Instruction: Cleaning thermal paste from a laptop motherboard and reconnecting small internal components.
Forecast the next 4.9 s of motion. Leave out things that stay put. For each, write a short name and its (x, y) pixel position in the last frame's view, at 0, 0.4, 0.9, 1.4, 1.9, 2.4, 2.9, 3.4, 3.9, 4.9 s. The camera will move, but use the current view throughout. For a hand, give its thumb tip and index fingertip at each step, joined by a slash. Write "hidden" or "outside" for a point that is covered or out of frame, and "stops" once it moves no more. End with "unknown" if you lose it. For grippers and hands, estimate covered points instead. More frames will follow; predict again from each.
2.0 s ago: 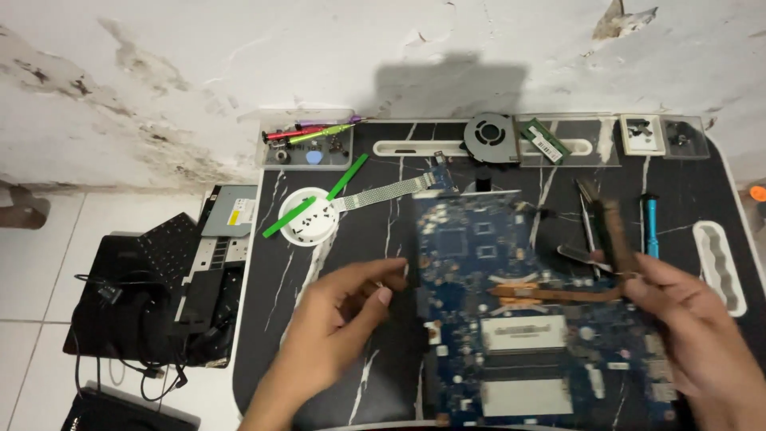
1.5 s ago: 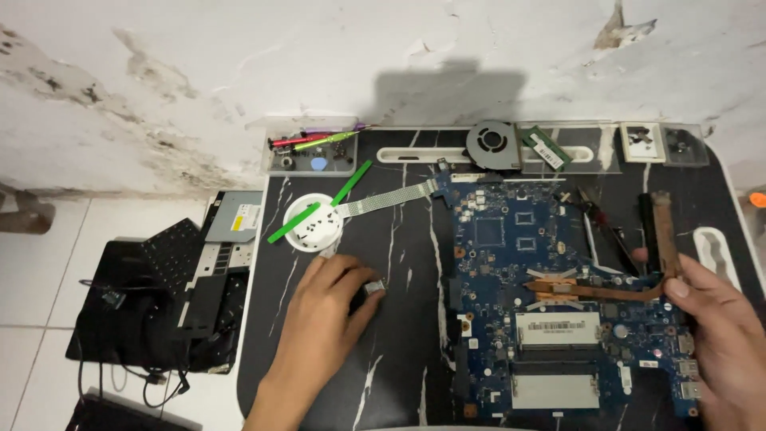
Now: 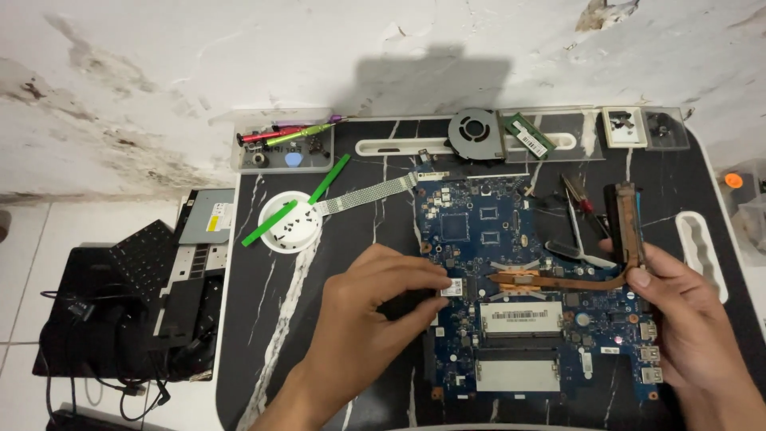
blue laptop motherboard with copper heat pipe: (527, 291) (526, 293) (528, 293) (537, 299) (545, 308) (555, 315) (567, 338) (589, 365) (590, 372) (542, 323)
small Wi-Fi card with white label: (452, 287) (455, 288) (456, 289) (451, 292) (458, 300) (461, 304) (459, 299) (463, 314) (475, 323) (475, 310)
left hand: (445, 306)/(450, 280) (447, 304)/(453, 284) (448, 301)/(452, 291) (446, 306)/(448, 296) (453, 319)/(457, 306) (460, 320)/(460, 315) (455, 315)/(451, 309) (465, 332)/(453, 317) (470, 350)/(467, 320) (476, 323)/(472, 320)
right hand: (626, 266)/(607, 239) (625, 267)/(606, 239) (625, 267)/(606, 240) (625, 265)/(611, 237) (626, 263)/(606, 242) (625, 269)/(601, 247) (628, 282)/(619, 263) (634, 292)/(612, 274) (631, 293)/(609, 269) (626, 266)/(600, 250)

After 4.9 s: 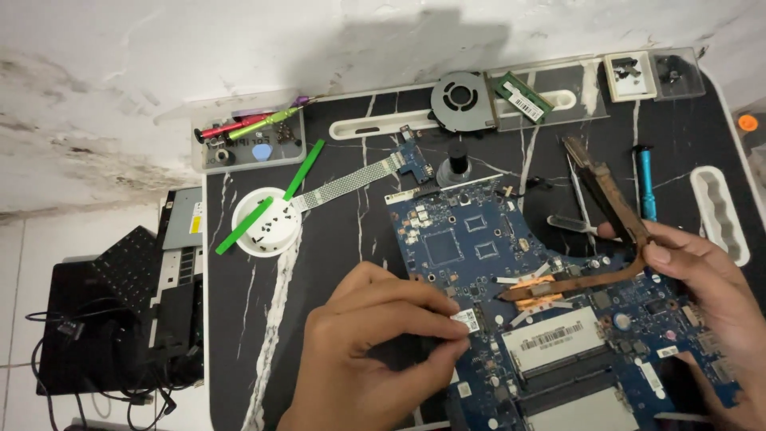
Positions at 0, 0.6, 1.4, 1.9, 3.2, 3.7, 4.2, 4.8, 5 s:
blue laptop motherboard with copper heat pipe: (546, 305) (544, 301) (541, 300) (540, 299) (545, 300) (539, 302) (538, 304) (528, 299) (530, 296)
small Wi-Fi card with white label: (467, 321) (466, 318) (462, 319) (460, 318) (462, 320) (456, 319) (456, 319) (446, 309) (449, 305)
left hand: (469, 335)/(463, 333) (466, 337)/(463, 328) (461, 340)/(460, 333) (461, 336)/(459, 331) (449, 333)/(453, 308) (438, 325)/(396, 254) (438, 327)/(405, 277) (434, 310)/(407, 268) (435, 313)/(404, 237)
right hand: (636, 239)/(605, 221) (644, 247)/(633, 218) (635, 243)/(603, 223) (635, 245)/(607, 220) (641, 247)/(619, 217) (645, 252)/(644, 215) (641, 244)/(609, 218) (639, 247)/(614, 219) (643, 248)/(621, 215)

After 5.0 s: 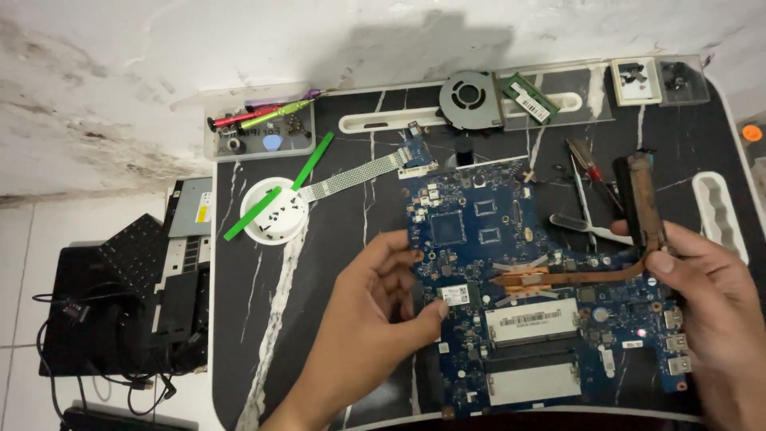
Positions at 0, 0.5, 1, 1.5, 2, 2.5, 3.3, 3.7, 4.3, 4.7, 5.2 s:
blue laptop motherboard with copper heat pipe: (535, 290) (536, 298) (525, 303) (512, 311) (498, 313) (481, 312) (485, 303) stops
small Wi-Fi card with white label: (456, 295) (460, 297) (456, 299) (445, 306) (431, 310) (417, 317) (420, 303) stops
white toothbrush: (608, 235) (608, 235) (608, 235) (608, 235) (608, 235) (630, 237) (634, 245) stops
small dark precision screwdriver: hidden hidden hidden hidden hidden hidden hidden hidden (622, 202) (577, 135) (572, 131)
left hand: (442, 301)/(414, 228) (447, 305)/(423, 235) (446, 310)/(427, 243) (434, 318)/(420, 273) (423, 325)/(403, 265) (410, 329)/(384, 291) (413, 322)/(385, 272) (410, 321)/(386, 274) (408, 314)/(414, 299) (409, 313)/(409, 307) (408, 314)/(409, 304)
right hand: (648, 247)/(627, 215) (650, 269)/(629, 242) (629, 289)/(612, 248) (599, 298)/(603, 260) (579, 291)/(579, 259) (591, 271)/(573, 232) (661, 197)/(662, 180) (623, 195)/(624, 183) (624, 180)/(626, 172) (563, 126)/(558, 112) (569, 121)/(557, 106)

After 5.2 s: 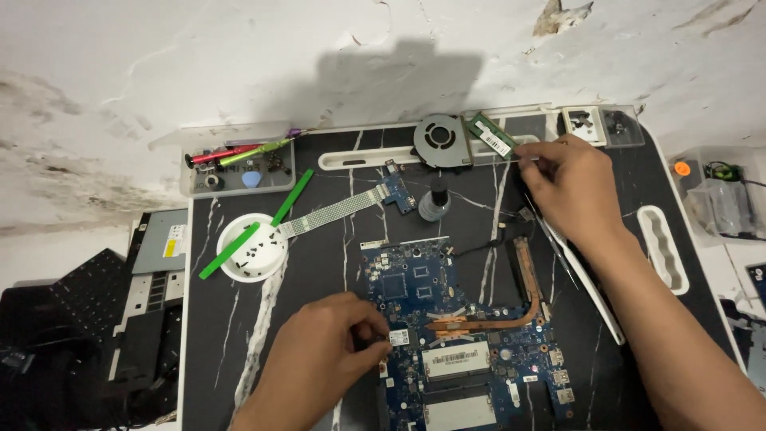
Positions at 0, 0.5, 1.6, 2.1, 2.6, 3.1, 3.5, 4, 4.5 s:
small dark precision screwdriver: (530, 171) (524, 162) hidden hidden hidden (567, 226) (570, 223) (549, 242) (561, 254)
left hand: (388, 349)/(387, 340) (387, 347)/(387, 339) (473, 308)/(462, 277) (477, 281)/(475, 273) (456, 285)/(457, 280) (459, 291)/(458, 289) (456, 285)/(458, 272) (469, 295)/(465, 279) (476, 302)/(468, 280)
right hand: (528, 162)/(517, 149) (509, 151)/(519, 155) (489, 261)/(484, 277) (479, 258)/(478, 282) (495, 265)/(464, 263) (554, 232)/(560, 221) (556, 228)/(558, 219) (571, 229)/(575, 222) (574, 248)/(573, 235)

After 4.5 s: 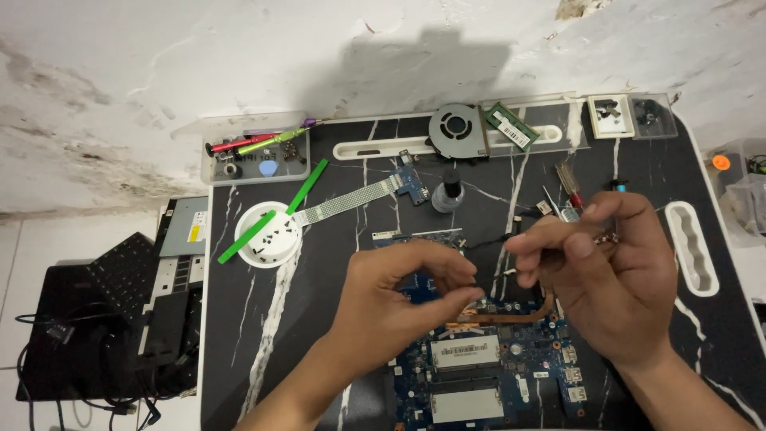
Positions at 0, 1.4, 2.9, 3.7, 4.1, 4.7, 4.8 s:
small dark precision screwdriver: (572, 249) (458, 319) (430, 326) (390, 350) (384, 356) stops
left hand: (480, 294)/(473, 271) (411, 341)/(408, 327) (392, 355)/(393, 335) (392, 348)/(390, 340) (382, 364)/(384, 341) stops
right hand: (585, 243)/(585, 230) (457, 329)/(450, 310) (417, 337)/(401, 329) (409, 361)/(379, 346) (403, 365)/(377, 358) (394, 369)/(387, 363) (396, 369)/(382, 369)

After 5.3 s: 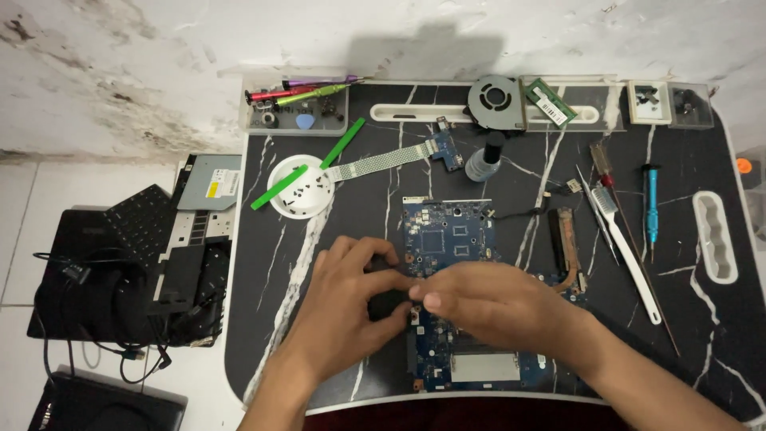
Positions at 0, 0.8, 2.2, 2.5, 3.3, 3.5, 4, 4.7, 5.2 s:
small dark precision screwdriver: (423, 296) (423, 300) (428, 291) (427, 296) (458, 312) (465, 306) (460, 315) (577, 245) (660, 194)
left hand: (408, 307)/(414, 290) (411, 307)/(416, 291) (412, 308)/(417, 290) (416, 304)/(423, 288) (419, 305)/(422, 289) (417, 305)/(426, 287) (422, 303)/(426, 286) (422, 310)/(432, 274) (454, 313)/(438, 241)
right hand: (437, 313)/(427, 297) (435, 310)/(419, 307) (438, 305)/(430, 300) (432, 301)/(428, 317) (429, 313)/(414, 310) (433, 317)/(424, 300) (428, 311)/(408, 309) (570, 204)/(641, 190) (676, 145)/(714, 110)

